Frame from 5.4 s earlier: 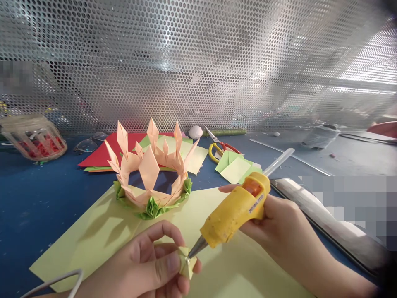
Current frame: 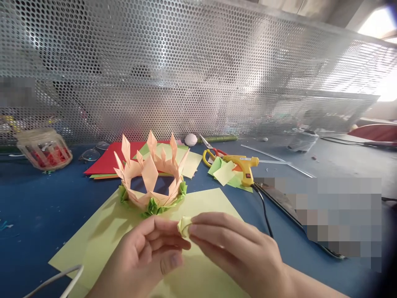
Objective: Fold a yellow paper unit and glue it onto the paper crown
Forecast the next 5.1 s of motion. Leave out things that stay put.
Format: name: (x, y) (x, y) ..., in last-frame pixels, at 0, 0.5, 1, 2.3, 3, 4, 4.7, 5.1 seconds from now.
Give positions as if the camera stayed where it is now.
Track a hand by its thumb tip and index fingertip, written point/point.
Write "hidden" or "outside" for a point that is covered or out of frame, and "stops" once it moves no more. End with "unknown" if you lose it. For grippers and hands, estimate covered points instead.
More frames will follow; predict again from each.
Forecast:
small folded yellow paper flower: (185, 227) (190, 210) (183, 203) (174, 206) (172, 205) (173, 203) stops
right hand: (199, 236)/(185, 237) (193, 218)/(190, 206) (183, 192)/(186, 201) (172, 193)/(178, 203) (171, 193)/(178, 204) (167, 201)/(174, 201) (167, 200)/(174, 201) (171, 198)/(173, 199)

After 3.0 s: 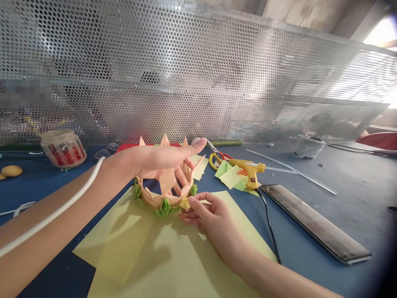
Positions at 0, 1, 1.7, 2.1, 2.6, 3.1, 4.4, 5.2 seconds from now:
left hand: (214, 148)/(198, 174) (207, 155)/(201, 179) (216, 147)/(205, 166) (197, 196)/(204, 180) (185, 195)/(182, 187) (183, 193)/(180, 185) stops
right hand: (186, 193)/(189, 204) (182, 199)/(186, 200) (180, 199)/(186, 200) (182, 198)/(184, 199) (183, 198)/(182, 197) (183, 196)/(181, 196) (194, 219)/(173, 211) (195, 222)/(172, 210)

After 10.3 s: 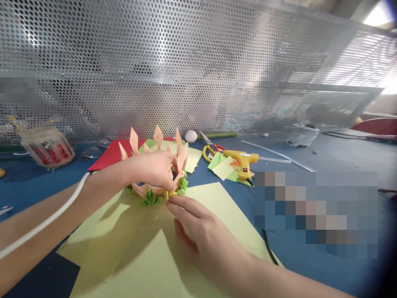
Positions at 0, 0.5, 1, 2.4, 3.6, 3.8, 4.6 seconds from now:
right hand: (180, 219)/(159, 208) (181, 219)/(160, 209) (180, 218)/(159, 207) (181, 219)/(159, 209) (181, 203)/(172, 200) (182, 202)/(172, 200) (182, 207)/(173, 194)

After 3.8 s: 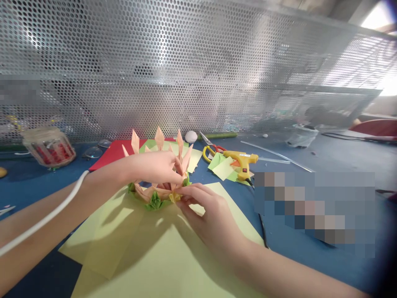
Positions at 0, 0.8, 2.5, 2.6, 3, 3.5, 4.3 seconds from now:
small folded yellow paper flower: (175, 197) (176, 197) (182, 192) (181, 187) (134, 181) (132, 178) (132, 178)
peach paper crown with green leaves: (158, 175) (158, 176) (161, 172) (160, 167) (105, 168) (98, 172) (98, 172)
left hand: (182, 183)/(178, 179) (176, 183)/(176, 175) (147, 147)/(152, 146) (147, 145)/(151, 144) (91, 128)/(91, 139) (110, 214)/(125, 193) (132, 224)/(142, 198)
right hand: (182, 202)/(172, 199) (182, 206)/(173, 194) (189, 183)/(187, 175) (187, 184)/(186, 173) (180, 188)/(182, 171) (181, 188)/(182, 178) (181, 194)/(179, 184)

